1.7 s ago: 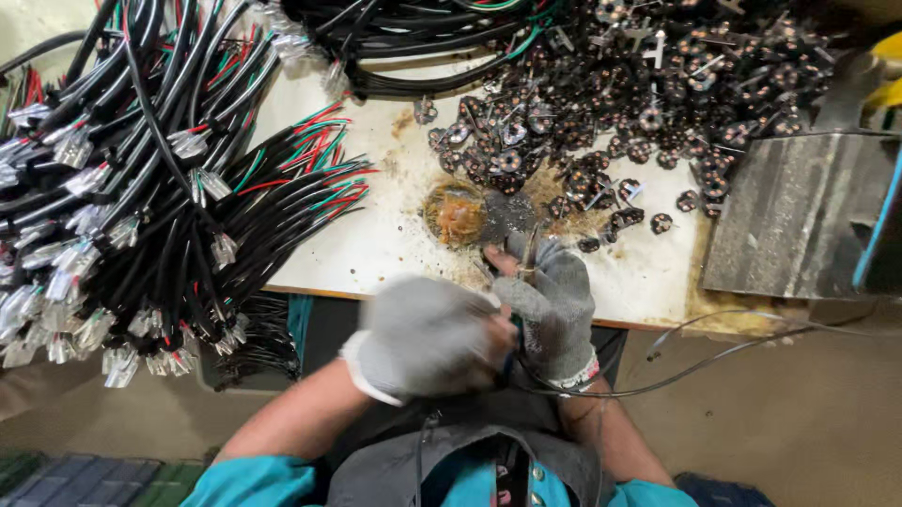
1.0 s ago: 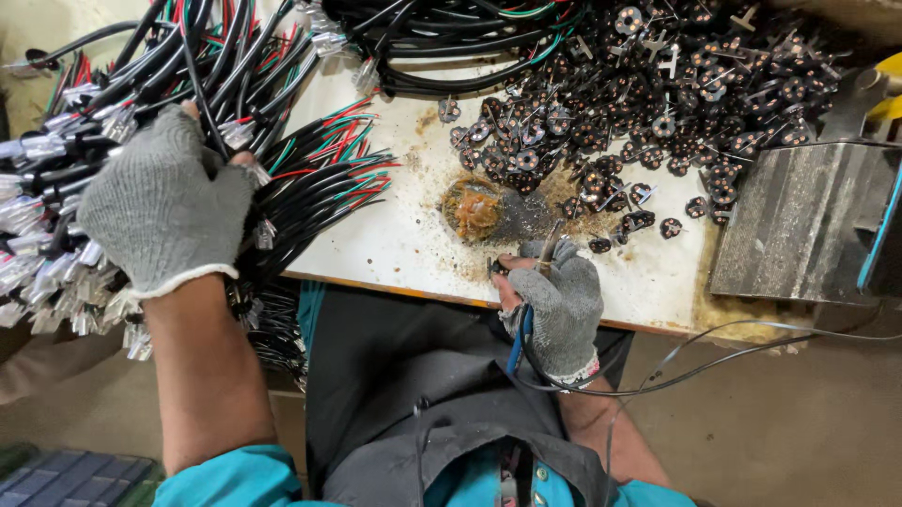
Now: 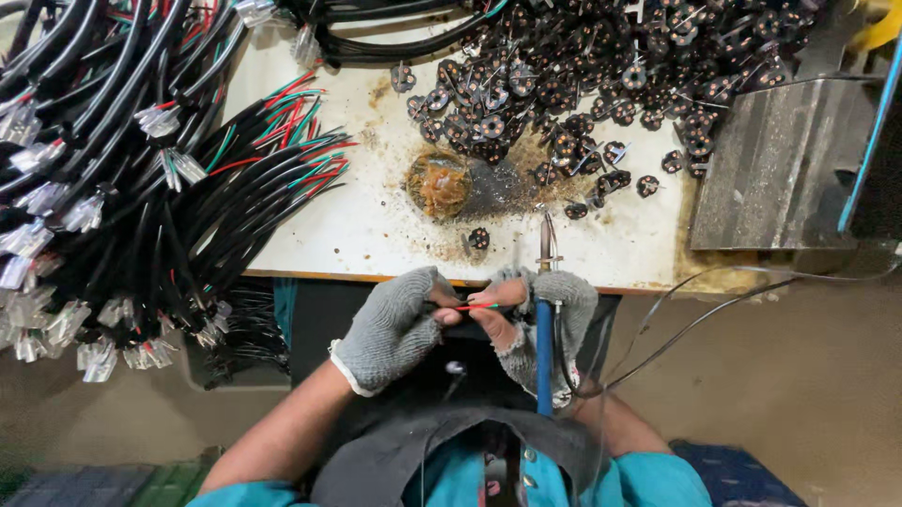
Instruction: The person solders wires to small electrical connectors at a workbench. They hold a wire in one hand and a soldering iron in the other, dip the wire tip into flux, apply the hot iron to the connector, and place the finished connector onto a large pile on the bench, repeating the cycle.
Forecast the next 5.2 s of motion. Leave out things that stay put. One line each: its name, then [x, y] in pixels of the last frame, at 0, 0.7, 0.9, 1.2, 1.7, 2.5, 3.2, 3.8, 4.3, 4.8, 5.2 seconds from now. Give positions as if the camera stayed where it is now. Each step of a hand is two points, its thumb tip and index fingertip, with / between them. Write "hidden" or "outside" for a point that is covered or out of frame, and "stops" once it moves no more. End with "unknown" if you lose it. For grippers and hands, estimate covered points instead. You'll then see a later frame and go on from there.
blue-handled soldering iron: [544, 310] [541, 300] [541, 302] [536, 298] [536, 297] [543, 293] [541, 300] [543, 298] [540, 296] [540, 295] [555, 276]
black cable with red and green wires: [430, 310] [424, 299] [426, 296] [423, 292] [423, 295] [427, 300] [431, 280] [423, 291] [427, 292] [427, 295] [359, 212]
left hand: [454, 319]/[448, 309] [447, 306]/[444, 302] [452, 300]/[449, 299] [456, 302]/[451, 293] [453, 305]/[450, 293] [452, 317]/[454, 294] [443, 299]/[448, 288] [455, 308]/[447, 267] [454, 302]/[449, 292] [459, 307]/[451, 293] [402, 224]/[385, 221]
right hand: [476, 304]/[482, 300] [476, 298]/[482, 285] [476, 294]/[481, 288] [475, 293]/[476, 289] [473, 294]/[481, 291] [480, 295]/[485, 289] [480, 294]/[485, 293] [480, 295]/[492, 289] [478, 290]/[483, 287] [478, 291]/[489, 284] [504, 254]/[512, 247]

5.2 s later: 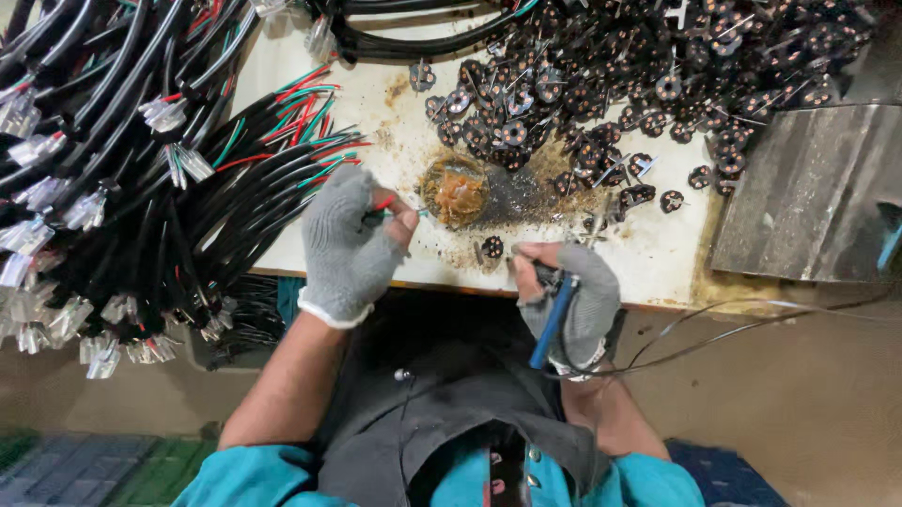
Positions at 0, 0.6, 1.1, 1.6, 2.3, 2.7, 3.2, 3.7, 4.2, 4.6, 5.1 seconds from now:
blue-handled soldering iron: [567, 287] [526, 285] [544, 318] [537, 342] [524, 348] [526, 345] [528, 345] [523, 347] [540, 334] [549, 300] [534, 284]
black cable with red and green wires: [369, 214] [370, 213] [426, 281] [433, 282] [440, 283] [439, 281] stops
small round black connector: [492, 246] [482, 257] [470, 267] [471, 269] [472, 273] [474, 271] [474, 269] [473, 269] stops
left hand: [412, 225]/[395, 222] [415, 215]/[398, 215] [451, 285]/[448, 274] [453, 289]/[451, 272] [460, 291]/[447, 278] [462, 289]/[449, 275] [463, 291]/[450, 273] [462, 284]/[448, 273] [461, 282]/[450, 271] [460, 278]/[454, 267] [463, 286]/[456, 265]
right hand: [516, 261]/[524, 255] [484, 277]/[497, 269] [517, 348]/[523, 286] [512, 331]/[516, 315] [496, 332]/[505, 341] [506, 331]/[498, 318] [504, 329]/[498, 320] [500, 330]/[490, 319] [511, 319]/[518, 300] [514, 286]/[539, 252] [484, 273]/[514, 262]

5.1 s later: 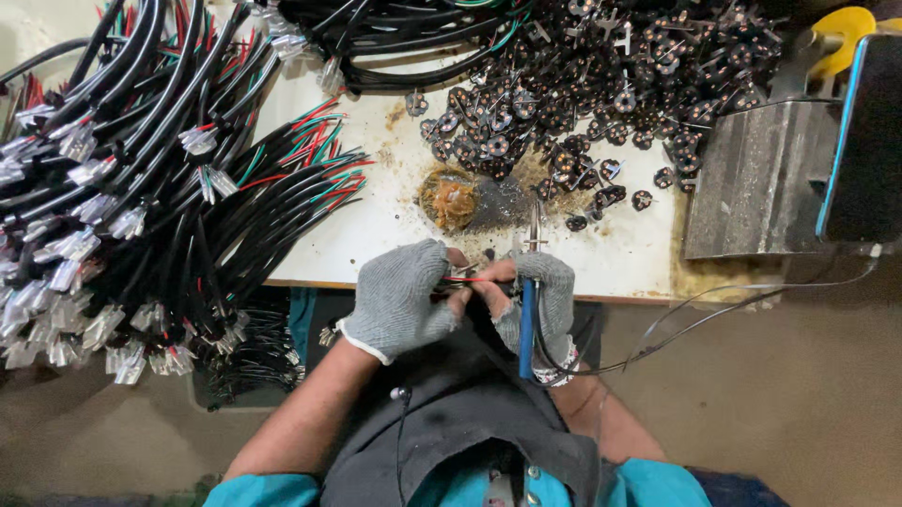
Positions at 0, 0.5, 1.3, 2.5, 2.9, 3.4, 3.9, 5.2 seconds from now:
blue-handled soldering iron: [528, 289] [529, 296] [553, 323] [551, 286] [556, 304] [512, 283] [513, 293] [525, 344]
black cable with red and green wires: [437, 284] [442, 290] [441, 325] [366, 221] [446, 312] [437, 277] [437, 281] [444, 279]
small round black connector: [467, 272] [469, 282] [451, 261] [372, 160] [489, 280] [471, 269] stops
left hand: [462, 294]/[454, 273] [451, 293]/[449, 284] [468, 322]/[454, 318] [416, 228]/[397, 228] [474, 339]/[463, 331] [458, 286]/[447, 281] stops
right hand: [481, 282]/[508, 269] [479, 284]/[484, 283] [499, 320]/[504, 314] [507, 261]/[515, 256] [493, 291]/[510, 280] [484, 278]/[478, 264] [475, 287]/[484, 275] [503, 337]/[494, 318]

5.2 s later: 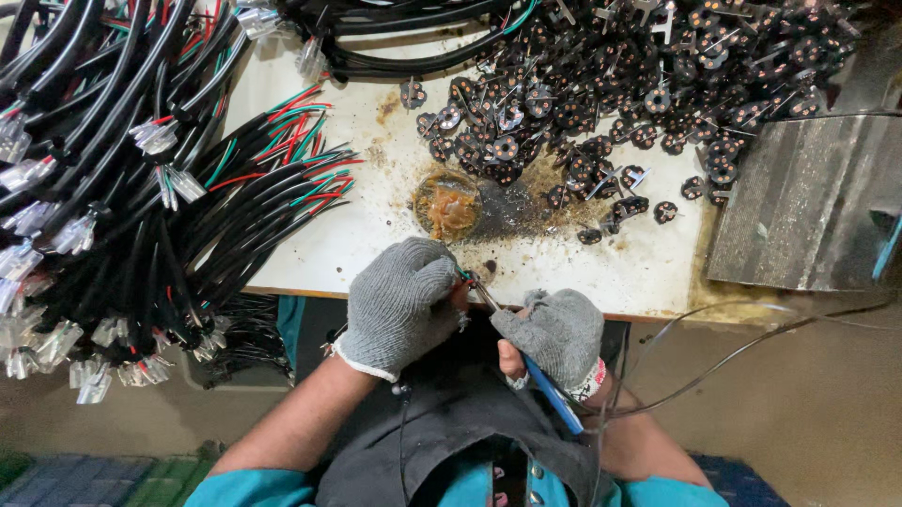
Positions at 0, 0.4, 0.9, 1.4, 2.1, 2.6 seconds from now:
blue-handled soldering iron: [524, 352] [522, 352] [526, 355] [526, 354] [541, 321] [524, 297]
right hand: [501, 342]/[493, 323] [500, 342]/[495, 321] [501, 345]/[494, 329] [498, 341]/[495, 323] [508, 312]/[528, 288] [487, 289]/[482, 269]

